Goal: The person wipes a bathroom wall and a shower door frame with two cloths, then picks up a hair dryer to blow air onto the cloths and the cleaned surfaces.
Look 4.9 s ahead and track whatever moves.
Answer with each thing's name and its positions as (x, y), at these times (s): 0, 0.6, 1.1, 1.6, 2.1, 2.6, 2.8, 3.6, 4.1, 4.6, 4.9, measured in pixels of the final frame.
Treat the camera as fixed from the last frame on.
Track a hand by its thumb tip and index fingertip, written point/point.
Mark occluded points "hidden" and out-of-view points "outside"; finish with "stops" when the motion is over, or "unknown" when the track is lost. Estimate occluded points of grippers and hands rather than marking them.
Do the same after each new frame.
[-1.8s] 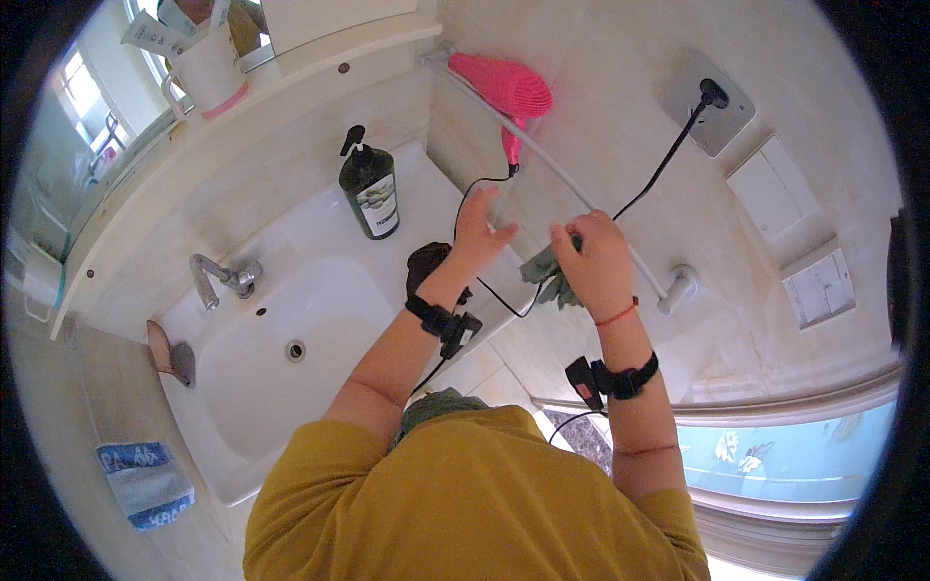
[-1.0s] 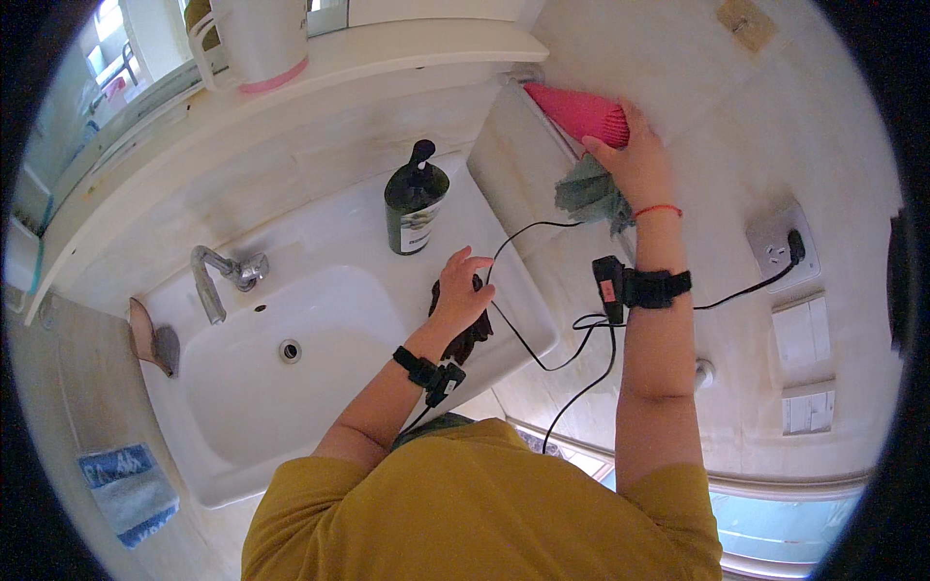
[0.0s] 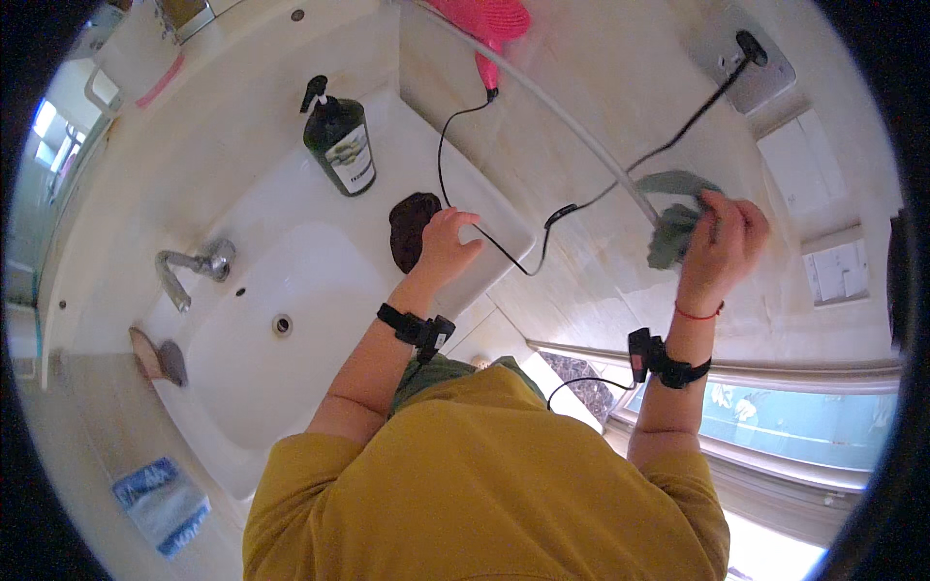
pink hair dryer: (485, 17) (485, 17) (485, 17) outside (345, 268) (317, 382) (321, 358) (360, 320) (390, 310) (521, 248) (569, 245)
gray-green cloth: (677, 221) (593, 288) (443, 205) (427, 224) (435, 270) (391, 420) (382, 406) (390, 390) (423, 386) (482, 395) (448, 379)
left hand: (477, 244)/(473, 218) (524, 263)/(511, 225) (447, 214)/(430, 188) (417, 205)/(412, 187) (398, 230)/(408, 214) (374, 385)/(375, 383) (372, 372)/(374, 372) (398, 358)/(393, 359) (433, 354)/(427, 349) (513, 378)/(509, 340) (463, 359)/(452, 351)
right hand: (711, 214)/(713, 192) (610, 253)/(605, 240) (506, 54)/(550, 18) (509, 40)/outside (422, 295)/(380, 254) (501, 256)/(507, 248) (478, 328)/(492, 328) (460, 341)/(466, 322) (499, 289)/(506, 255) (523, 278)/(507, 273) (573, 279)/(577, 267)

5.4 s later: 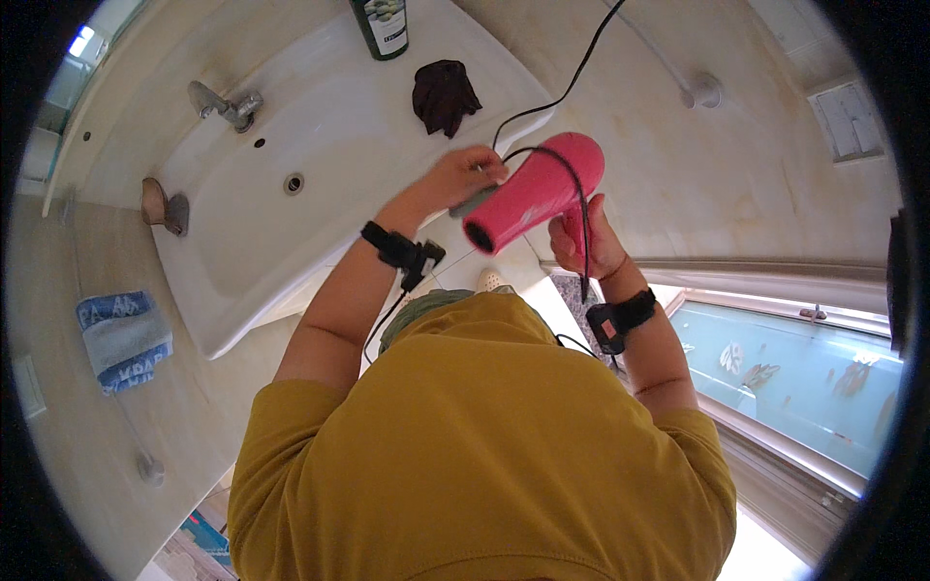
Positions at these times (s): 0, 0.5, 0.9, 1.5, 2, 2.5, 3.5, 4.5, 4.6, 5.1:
pink hair dryer: (541, 186) (584, 163) (585, 139) (552, 185) (588, 150) (579, 156) (600, 114) (577, 182) (572, 188) (564, 170)
gray-green cloth: (474, 199) (476, 187) (478, 175) (493, 213) (503, 239) (494, 240) (476, 241) hidden hidden (503, 242)
left hand: (504, 179)/(502, 173) (492, 159)/(488, 152) (480, 125)/(477, 124) (519, 172)/(510, 166) (524, 191)/(531, 184) (494, 133)/(502, 121) (526, 206)/(549, 190) (535, 194)/(521, 180) (537, 191)/(513, 170) (543, 199)/(535, 202)
right hand: (605, 194)/(560, 230) (600, 195)/(599, 189) (598, 170)/(587, 172) (602, 206)/(562, 220) (595, 181)/(613, 167) (604, 179)/(585, 186) (611, 145)/(603, 147) (585, 211)/(589, 205) (586, 215)/(586, 212) (601, 198)/(567, 216)

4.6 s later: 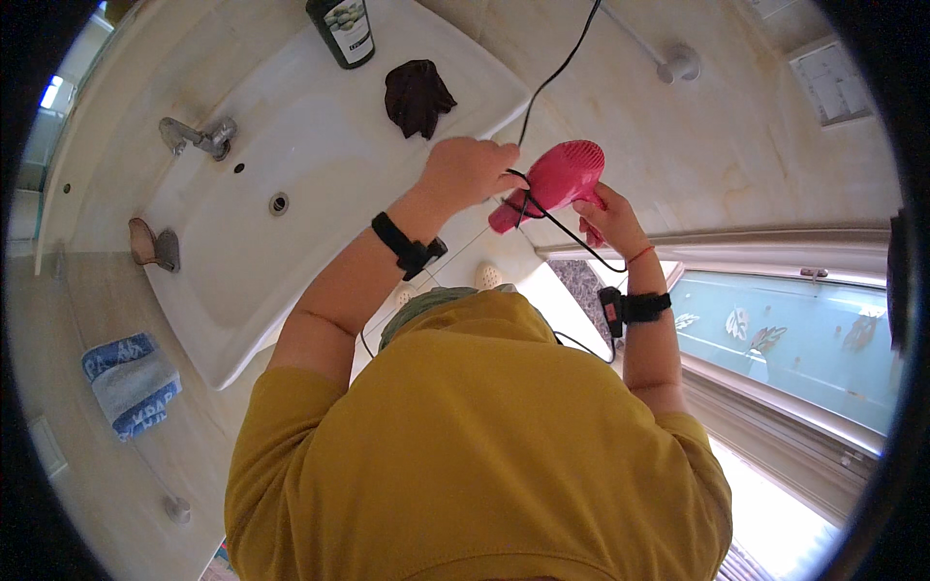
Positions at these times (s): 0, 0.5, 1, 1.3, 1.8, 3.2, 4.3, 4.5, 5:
pink hair dryer: (558, 177) (548, 160) (616, 146) (580, 152) (561, 116) (559, 54) (513, 145) (528, 155) outside
gray-green cloth: hidden (495, 240) (439, 185) (471, 178) (531, 168) (428, 91) (450, 90) (426, 127) (435, 149)
left hand: (523, 186)/(497, 167) (530, 192)/(523, 195) (502, 179)/(512, 164) (530, 178)/(529, 161) (559, 155)/(550, 138) (453, 63)/(430, 56) (483, 60)/(486, 51) (452, 92)/(453, 78) (452, 107)/(448, 87)
right hand: (575, 203)/(575, 200) (588, 184)/(556, 207) (611, 184)/(622, 176) (581, 186)/(590, 178) (553, 171)/(580, 147) (584, 83)/(561, 88) (556, 174)/(547, 132) (563, 197)/(566, 149) (549, 9)/outside

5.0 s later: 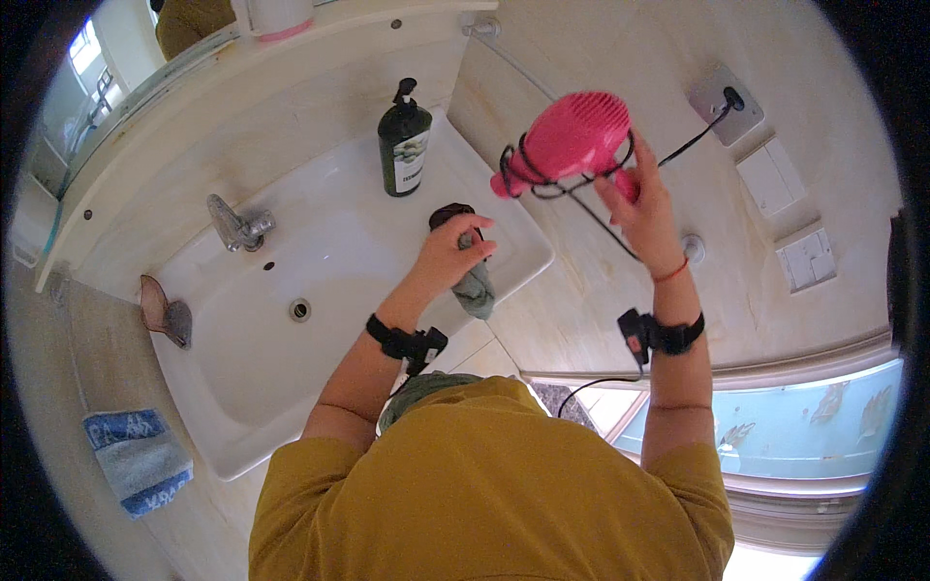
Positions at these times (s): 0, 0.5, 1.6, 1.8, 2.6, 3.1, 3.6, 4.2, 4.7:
pink hair dryer: (574, 139) (582, 16) (571, 61) stops
gray-green cloth: (474, 285) (457, 291) (460, 302) (489, 282) (688, 228) (633, 182) (539, 232) (476, 206) (434, 142)
dark green pump bottle: (404, 145) (404, 145) (404, 145) (404, 145) (404, 145) (404, 145) (404, 145) (407, 133) (340, 249)
left hand: (494, 250)/(490, 229) (476, 257)/(467, 241) (479, 264)/(473, 253) (495, 245)/(491, 243) (492, 267)/(487, 253) (487, 271)/(479, 259) (419, 226)/(380, 194) (426, 167)/(386, 143) (380, 275)/(332, 278)
right hand: (596, 185)/(632, 127) (603, 44)/(635, 16) (573, 183)/(577, 183) (493, 289)/(496, 256) (700, 244)/(713, 234) (628, 199)/(631, 182) (554, 233)/(545, 215) (488, 180)/(481, 178) (421, 168)/(430, 144)

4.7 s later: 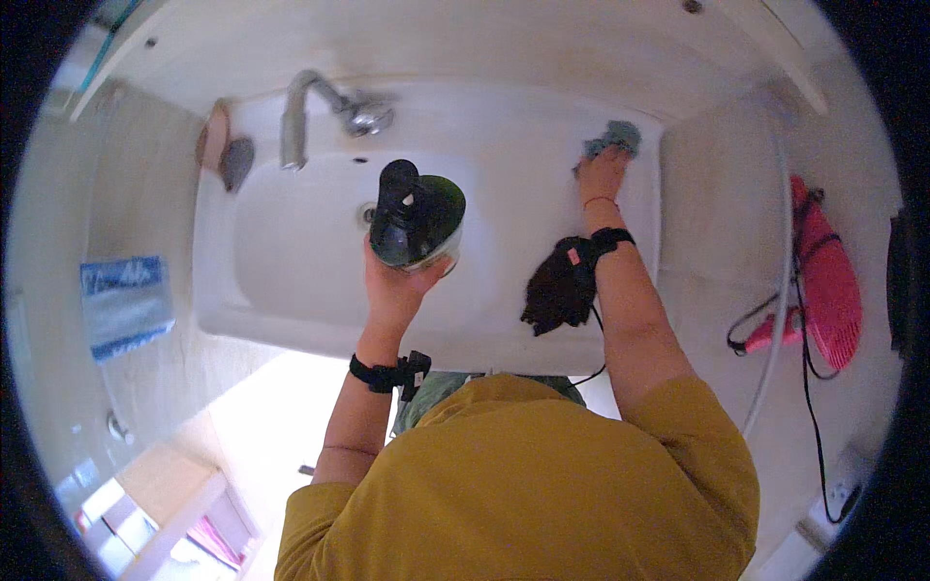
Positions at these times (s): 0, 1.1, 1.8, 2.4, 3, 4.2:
gray-green cloth: (612, 142) (577, 162) (578, 241) (607, 174) (504, 200) (623, 284)
dark brown cloth: (559, 288) (559, 288) (559, 288) (556, 299) (398, 291) (508, 355)
dark green pump bottle: (416, 222) (437, 167) (578, 129) (625, 135) stops
left hand: (448, 260)/(399, 224) (456, 211)/(411, 161) (577, 167)/(556, 111) (547, 292)/(555, 272) (419, 269)/(417, 256) (500, 323)/(509, 306)
right hand: (580, 157)/(607, 141) (590, 185)/(593, 182) (590, 274)/(586, 266) (592, 221)/(594, 203) (524, 214)/(519, 201) (630, 316)/(628, 303)

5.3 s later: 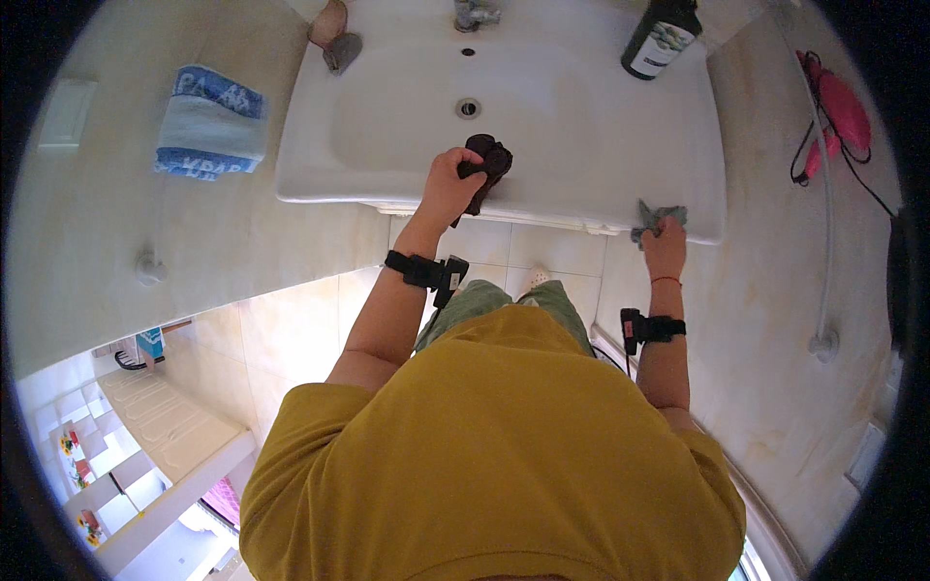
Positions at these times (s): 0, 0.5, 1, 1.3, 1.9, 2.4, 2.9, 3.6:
gray-green cloth: (657, 222) (478, 204) (623, 105) (567, 77) (530, 21) (531, 20) (535, 29) (526, 22)
dark brown cloth: (485, 167) (442, 177) (458, 135) (471, 138) (467, 104) (487, 55) stops
chrome faucet handle: (488, 15) (488, 15) (488, 15) (488, 15) (500, 11) stops
left hand: (482, 176)/(476, 165) (423, 179)/(416, 166) (448, 129)/(442, 119) (469, 121)/(462, 106) (448, 77)/(459, 69) (479, 44)/(472, 21) stops
right hand: (647, 232)/(659, 229) (491, 204)/(500, 192) (626, 115)/(637, 104) (573, 78)/(576, 66) (535, 31)/(542, 30) (508, 29)/(527, 33) (513, 31)/(525, 35) (516, 33)/(519, 30)

